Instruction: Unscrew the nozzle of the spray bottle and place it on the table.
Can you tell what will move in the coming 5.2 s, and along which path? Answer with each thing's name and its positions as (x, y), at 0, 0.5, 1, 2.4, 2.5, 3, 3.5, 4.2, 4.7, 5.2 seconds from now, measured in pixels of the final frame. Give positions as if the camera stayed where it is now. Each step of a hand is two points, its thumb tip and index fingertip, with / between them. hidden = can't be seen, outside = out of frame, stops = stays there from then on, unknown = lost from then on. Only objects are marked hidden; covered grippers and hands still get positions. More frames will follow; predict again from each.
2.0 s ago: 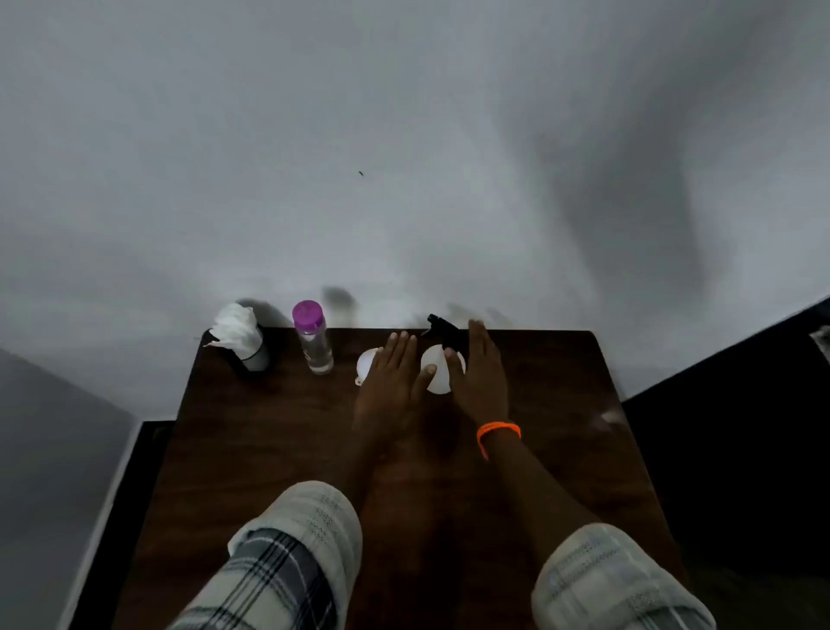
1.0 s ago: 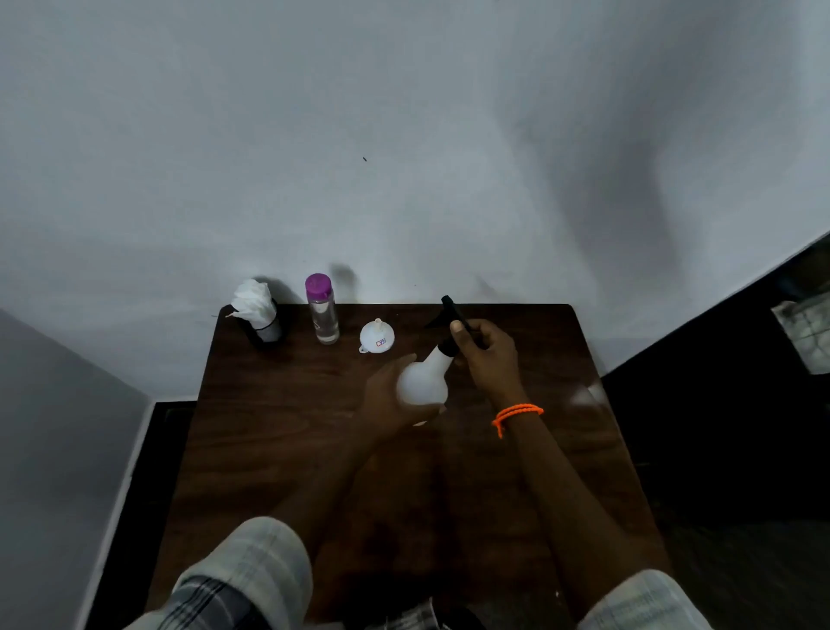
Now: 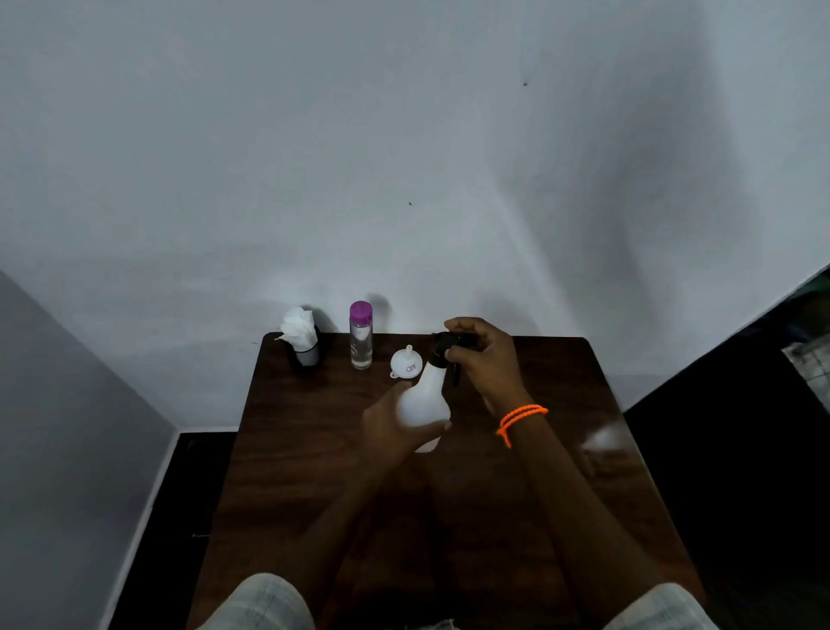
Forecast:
white plastic spray bottle: (423, 410) (420, 416) (424, 415) (427, 406) (427, 408) (424, 413) (419, 417) (405, 418) (402, 422) (404, 432)
black spray nozzle with tube: (449, 347) (441, 342) (448, 341) (437, 318) (440, 318) (468, 297) (501, 310) (517, 355) (533, 357) (475, 397)
left hand: (451, 425)/(416, 386) (442, 432)/(413, 389) (452, 431)/(416, 391) (451, 429)/(414, 382) (452, 431)/(414, 384) (449, 440)/(414, 387) (437, 445)/(408, 398) (422, 445)/(394, 399) (417, 449)/(394, 407) (421, 454)/(396, 415)
right hand: (451, 356)/(449, 328) (454, 352)/(460, 319) (425, 360)/(452, 359) (442, 346)/(439, 335) (440, 345)/(440, 332) (458, 322)/(469, 312) (490, 303)/(512, 310) (515, 344)/(517, 346) (533, 348)/(536, 348) (481, 403)/(481, 400)

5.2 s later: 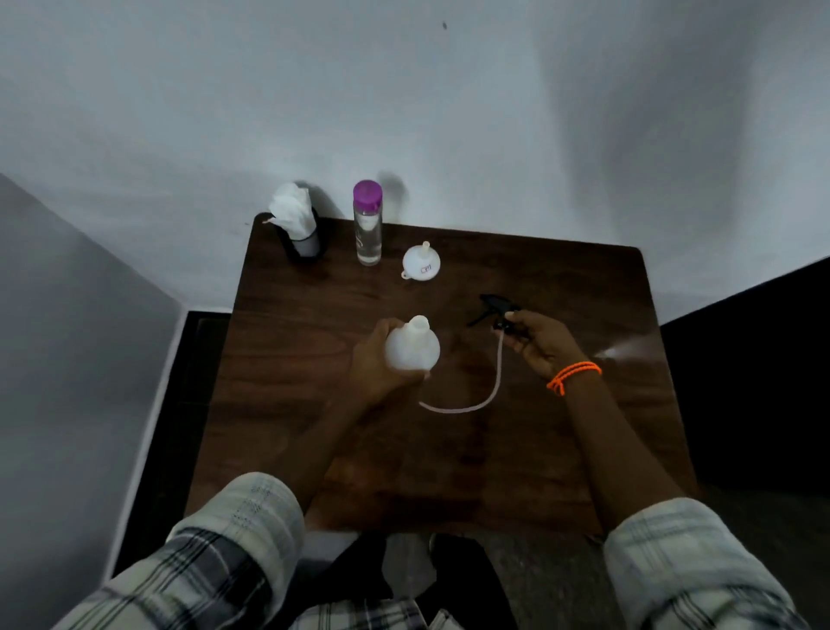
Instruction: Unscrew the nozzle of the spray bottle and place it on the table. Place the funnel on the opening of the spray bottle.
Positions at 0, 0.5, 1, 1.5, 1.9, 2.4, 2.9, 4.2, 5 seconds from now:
white plastic spray bottle: (412, 347) (411, 363) (408, 366) stops
black spray nozzle with tube: (501, 313) (462, 339) (459, 336) (461, 343) stops
white funnel: (421, 262) (421, 262) (421, 262) (421, 262) (419, 258) (427, 254) (427, 275) (430, 327) (421, 343)
left hand: (431, 375)/(405, 328) (427, 388)/(400, 341) (422, 395)/(391, 340) (390, 318)/(383, 293) (414, 273)/(406, 257) (408, 273)/(412, 252) (400, 287)/(410, 261) (393, 322)/(392, 298) (386, 340)/(387, 319)
right hand: (507, 321)/(507, 317) (469, 348)/(471, 343) (463, 343)/(476, 339) (453, 297)/(459, 291) (441, 276)/(445, 259) (446, 274)/(448, 255) (461, 279)/(450, 280) (450, 322)/(450, 318) (440, 341)/(442, 333)

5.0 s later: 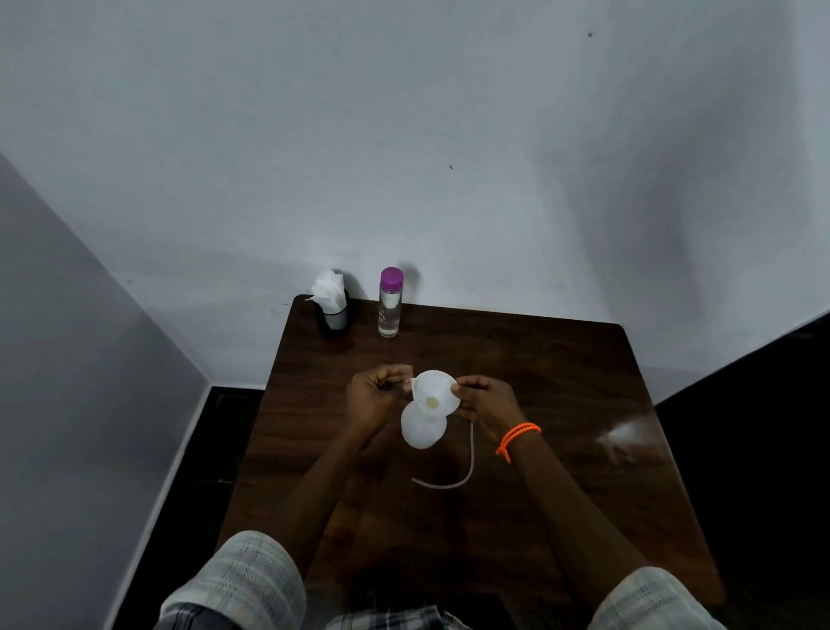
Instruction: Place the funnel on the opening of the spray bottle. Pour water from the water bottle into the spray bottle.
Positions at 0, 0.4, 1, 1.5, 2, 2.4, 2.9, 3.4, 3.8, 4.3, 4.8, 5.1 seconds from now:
clear water bottle: (389, 312) (389, 312) (389, 312) (390, 305) (401, 306) (426, 295) (454, 312) (461, 336) (456, 335) (453, 328) (456, 326) (457, 323)
purple bottle cap: (392, 278) (392, 278) (392, 278) (391, 278) (392, 262) (418, 239) (443, 254) (457, 275) (456, 274) (459, 264) stops
left hand: (406, 390)/(408, 372) (396, 394)/(399, 377) (387, 354)/(383, 346) (402, 306)/(393, 285) (410, 279)/(393, 274) (435, 258)/(414, 246) (459, 265)/(445, 234) (481, 282)/(447, 273) (463, 286)/(457, 250) (467, 277)/(449, 236) (479, 286)/(458, 232) (458, 277)/(458, 231)
right hand: (451, 392)/(453, 385) (456, 395)/(460, 388) (433, 342)/(440, 337) (396, 317)/(393, 297) (397, 309)/(401, 281) (418, 287)/(424, 264) (439, 311)/(447, 292) (446, 332)/(458, 316) (441, 333)/(455, 314) (441, 326)/(452, 301) stops

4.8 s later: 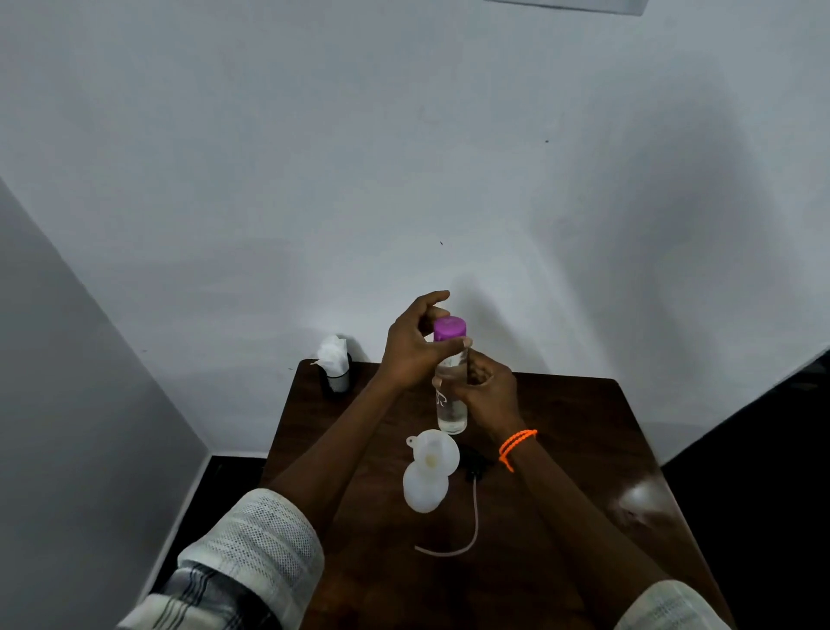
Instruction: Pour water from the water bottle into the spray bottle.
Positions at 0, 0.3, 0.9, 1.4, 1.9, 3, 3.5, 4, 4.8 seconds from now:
clear water bottle: (451, 384) (453, 381) (458, 384) (455, 387) (455, 386) (469, 386) (484, 392) (486, 439) (486, 457)
left hand: (468, 346)/(448, 300) (449, 339)/(448, 299) (461, 347)/(453, 308) (467, 343)/(454, 303) (473, 336)/(452, 309) (477, 333)/(463, 304) (417, 342)/(420, 344) (408, 428)/(399, 433) (404, 451)/(403, 455)
right hand: (437, 382)/(447, 358) (439, 380)/(449, 357) (443, 384)/(453, 359) (439, 388)/(450, 364) (440, 388)/(450, 363) (454, 388)/(464, 366) (469, 406)/(480, 375) (478, 461)/(481, 418) (481, 477)/(480, 441)

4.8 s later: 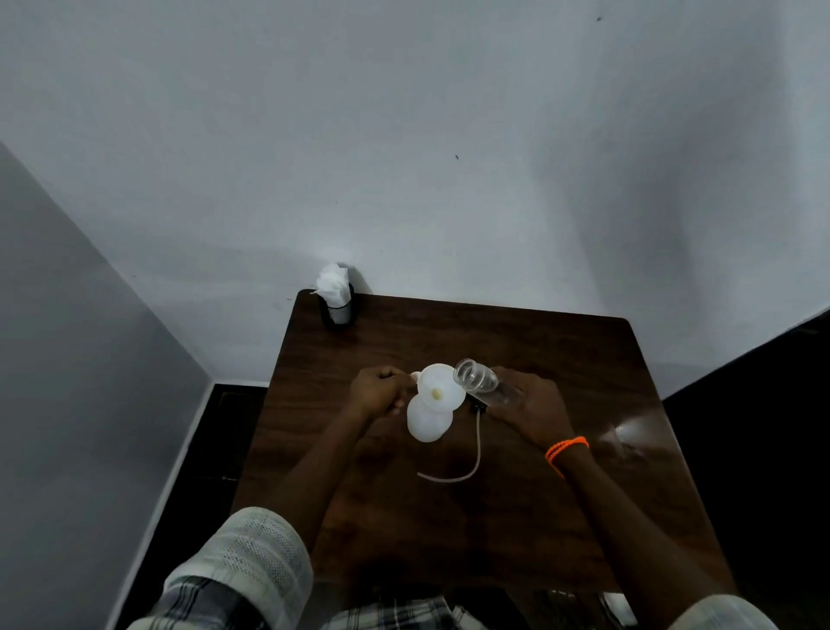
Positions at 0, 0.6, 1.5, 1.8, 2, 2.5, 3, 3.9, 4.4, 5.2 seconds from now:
clear water bottle: (497, 391) (495, 390) (501, 392) (501, 391) (502, 389) (503, 384) (506, 380) (508, 376) (511, 373) (513, 368)
right hand: (490, 411)/(490, 375) (488, 410)/(488, 371) (499, 411)/(496, 373) (500, 413)/(499, 374) (498, 409)/(497, 371) (494, 404)/(497, 364) (495, 403)/(497, 365) (501, 400)/(498, 362) (501, 396)/(499, 358) (500, 388)/(500, 352)

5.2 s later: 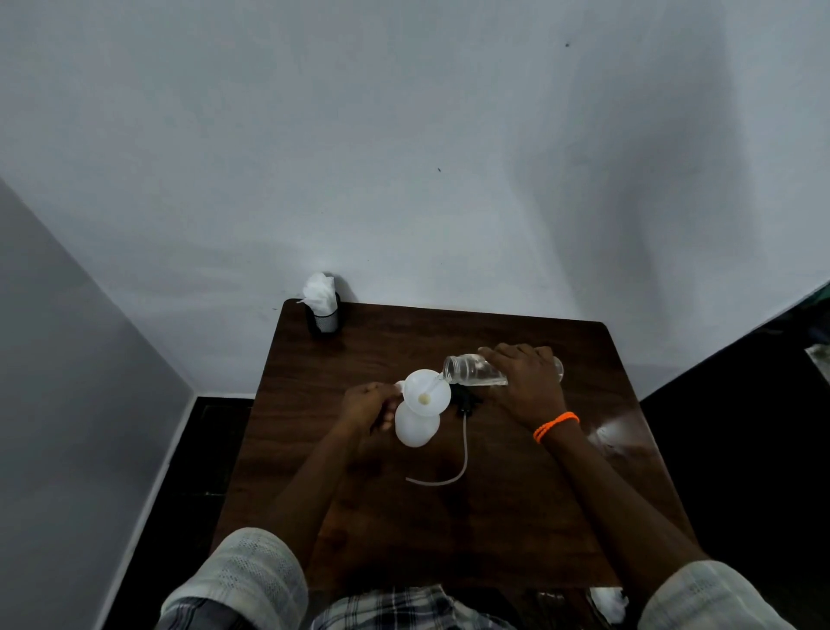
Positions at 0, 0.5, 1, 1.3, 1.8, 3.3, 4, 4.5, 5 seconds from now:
right hand: (485, 390)/(484, 356) (487, 385)/(486, 356) (490, 382)/(486, 355) (492, 382)/(487, 354) (488, 381)/(485, 354) (497, 385)/(489, 355) (502, 388)/(490, 354) (500, 385)/(489, 355) (491, 384)/(484, 357)

